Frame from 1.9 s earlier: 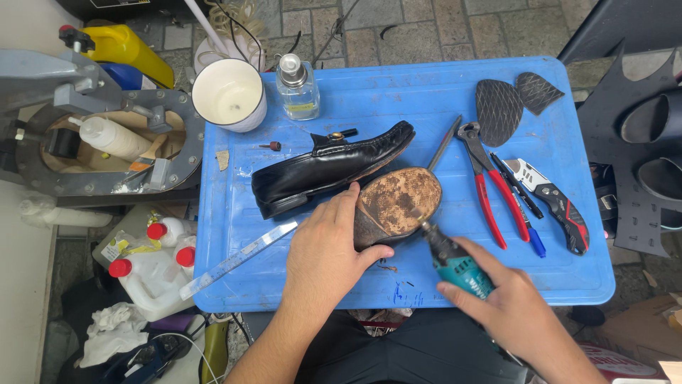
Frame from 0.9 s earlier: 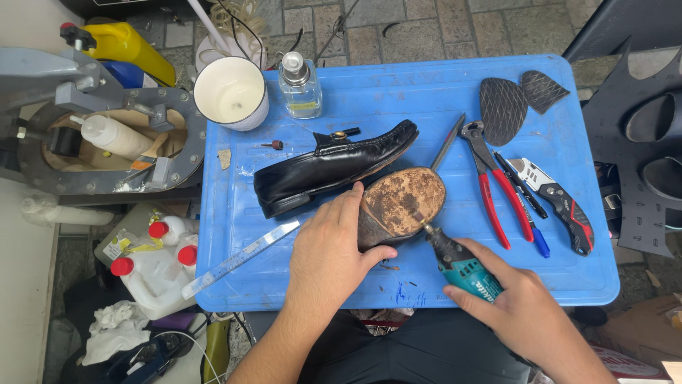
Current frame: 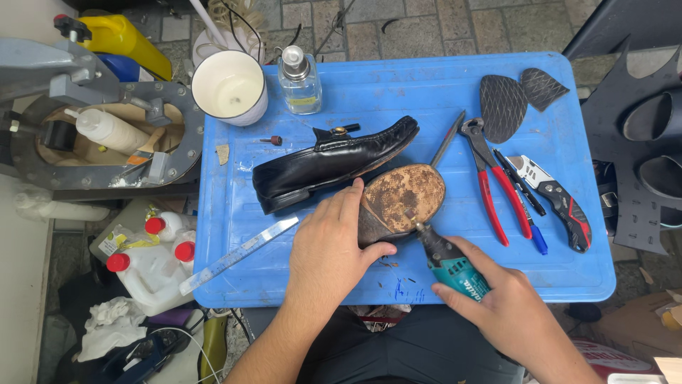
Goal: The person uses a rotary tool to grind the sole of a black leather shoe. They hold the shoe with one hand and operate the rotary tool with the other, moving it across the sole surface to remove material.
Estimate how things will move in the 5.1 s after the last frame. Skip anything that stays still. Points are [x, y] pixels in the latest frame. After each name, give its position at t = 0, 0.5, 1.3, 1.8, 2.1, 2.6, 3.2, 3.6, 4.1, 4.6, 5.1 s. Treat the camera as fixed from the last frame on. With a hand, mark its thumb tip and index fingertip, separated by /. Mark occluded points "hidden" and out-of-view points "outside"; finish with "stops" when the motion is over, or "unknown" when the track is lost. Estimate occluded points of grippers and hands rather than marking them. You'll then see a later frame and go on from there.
teal and black rotary tool: [461, 274] [475, 277] [458, 286] [451, 287] [448, 292] [446, 295] [448, 291] [464, 285] [458, 290] [464, 286] [497, 274]
right hand: [434, 289]/[449, 234] [451, 290]/[465, 240] [437, 305]/[452, 255] [431, 306]/[444, 251] [424, 308]/[437, 247] [425, 309]/[435, 249] [429, 308]/[444, 253] [438, 298]/[461, 247] [434, 304]/[453, 252] [444, 303]/[458, 251] [469, 285]/[484, 236]

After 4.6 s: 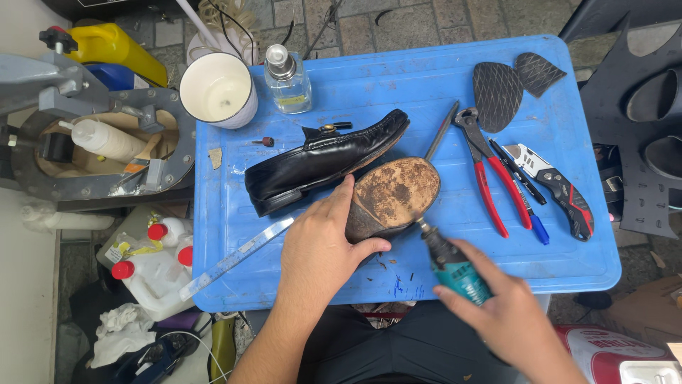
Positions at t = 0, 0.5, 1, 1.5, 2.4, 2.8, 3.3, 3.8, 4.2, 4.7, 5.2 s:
black leather shoe with worn brown sole: [374, 204] [379, 208] [381, 207] [383, 210] [382, 209] [373, 220] [383, 212] stops
teal and black rotary tool: [461, 278] [494, 265] [482, 283] [468, 288] [465, 290] [515, 272] [513, 268] [506, 271] [500, 279] [497, 272] [480, 283]
left hand: [392, 251]/[346, 174] [396, 257]/[353, 177] [400, 257]/[354, 176] [401, 259]/[355, 178] [401, 258]/[356, 179] [381, 269]/[370, 178] [406, 257]/[372, 174] [405, 253]/[373, 173] [408, 253]/[374, 170] [410, 253]/[368, 170] [410, 251]/[365, 168]
right hand: [441, 296]/[456, 243] [466, 278]/[481, 227] [453, 295]/[464, 238] [441, 303]/[455, 251] [441, 306]/[454, 246] [498, 286]/[502, 234] [482, 281]/[485, 230] [482, 289]/[480, 233] [475, 297]/[476, 242] [471, 289]/[472, 231] [457, 299]/[458, 244]

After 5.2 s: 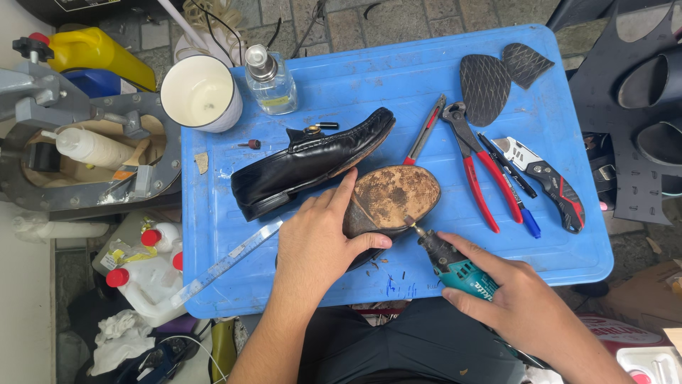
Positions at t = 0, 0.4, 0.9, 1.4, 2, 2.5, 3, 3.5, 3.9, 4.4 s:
black leather shoe with worn brown sole: [370, 209] [369, 208] [371, 208] [372, 207] [372, 207] [361, 220] [380, 253] [421, 238] [419, 237] [413, 205]
teal and black rotary tool: [469, 279] [472, 276] [472, 278] [466, 281] [480, 272] [511, 255] [535, 252] [526, 271] [519, 276] [517, 266]
left hand: [396, 251]/[349, 169] [397, 252]/[348, 170] [397, 252]/[350, 171] [400, 251]/[349, 170] [399, 250]/[350, 169] [373, 272]/[355, 181] [364, 276]/[416, 231] [411, 257]/[427, 243] [434, 225]/[406, 165] [426, 185]/[427, 132]
right hand: [446, 297]/[447, 242] [448, 295]/[452, 237] [449, 295]/[452, 237] [441, 301]/[442, 240] [457, 289]/[462, 228] [491, 268]/[492, 210] [519, 272]/[510, 232] [520, 282]/[495, 240] [509, 289]/[489, 234] [490, 288]/[493, 232]

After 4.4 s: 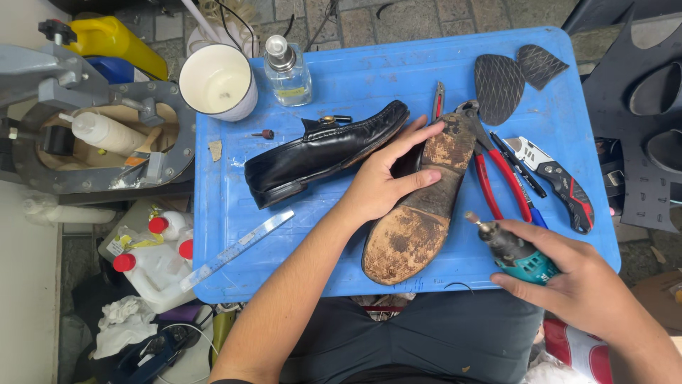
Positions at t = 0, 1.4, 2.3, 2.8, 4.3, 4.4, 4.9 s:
black leather shoe with worn brown sole: [426, 197] [429, 194] [430, 194] [429, 194] [436, 183] stops
teal and black rotary tool: [526, 263] [511, 270] [505, 279] [507, 281] [526, 268] [525, 267] [515, 277]
left hand: [441, 178]/[444, 125] [441, 176]/[445, 127] [439, 171]/[441, 124] [438, 173]/[441, 126] [440, 154]/[449, 133] [439, 157]/[450, 135] [451, 177]/[451, 136]
right hand: [499, 284]/[504, 229] [482, 287]/[473, 226] [477, 293]/[469, 235] [480, 297]/[470, 239] [492, 281]/[493, 221] [491, 280]/[490, 220] [486, 287]/[477, 230]

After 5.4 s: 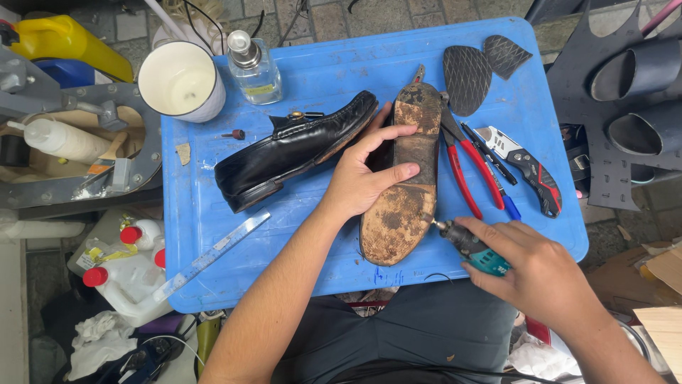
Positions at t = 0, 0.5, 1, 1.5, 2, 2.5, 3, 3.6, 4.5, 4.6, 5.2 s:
teal and black rotary tool: [490, 259] [489, 256] [488, 260] [483, 269] [479, 271] [478, 273] [478, 272] [476, 270] [462, 290] [466, 283] [468, 288]
right hand: [463, 270]/[456, 216] [461, 269]/[456, 211] [461, 275]/[454, 216] [459, 282]/[452, 224] [455, 282]/[448, 227] [453, 282]/[448, 224] [455, 283]/[449, 228] [452, 283]/[447, 224] [444, 301]/[433, 241] [447, 292]/[438, 236] [449, 296]/[436, 239]

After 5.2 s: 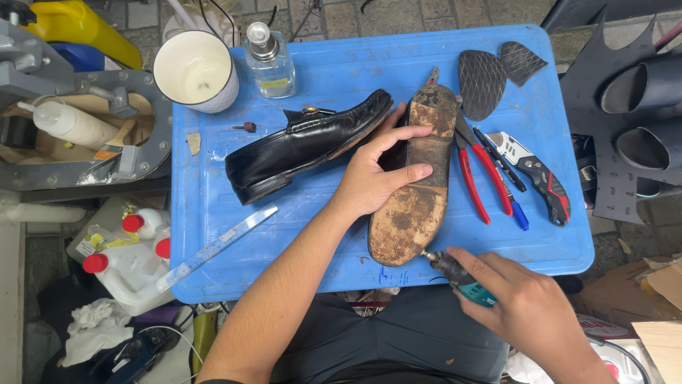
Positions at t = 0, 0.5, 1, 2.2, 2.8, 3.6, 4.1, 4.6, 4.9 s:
teal and black rotary tool: [477, 290] [478, 288] [494, 262] [493, 254] [495, 255] [497, 248] [496, 246] [484, 269] [485, 264]
right hand: [457, 297]/[447, 240] [464, 297]/[449, 241] [470, 268]/[470, 214] [467, 260]/[467, 212] [472, 265]/[465, 211] [472, 261]/[468, 205] [471, 258]/[467, 203] [462, 279]/[457, 222] [466, 272]/[461, 222]

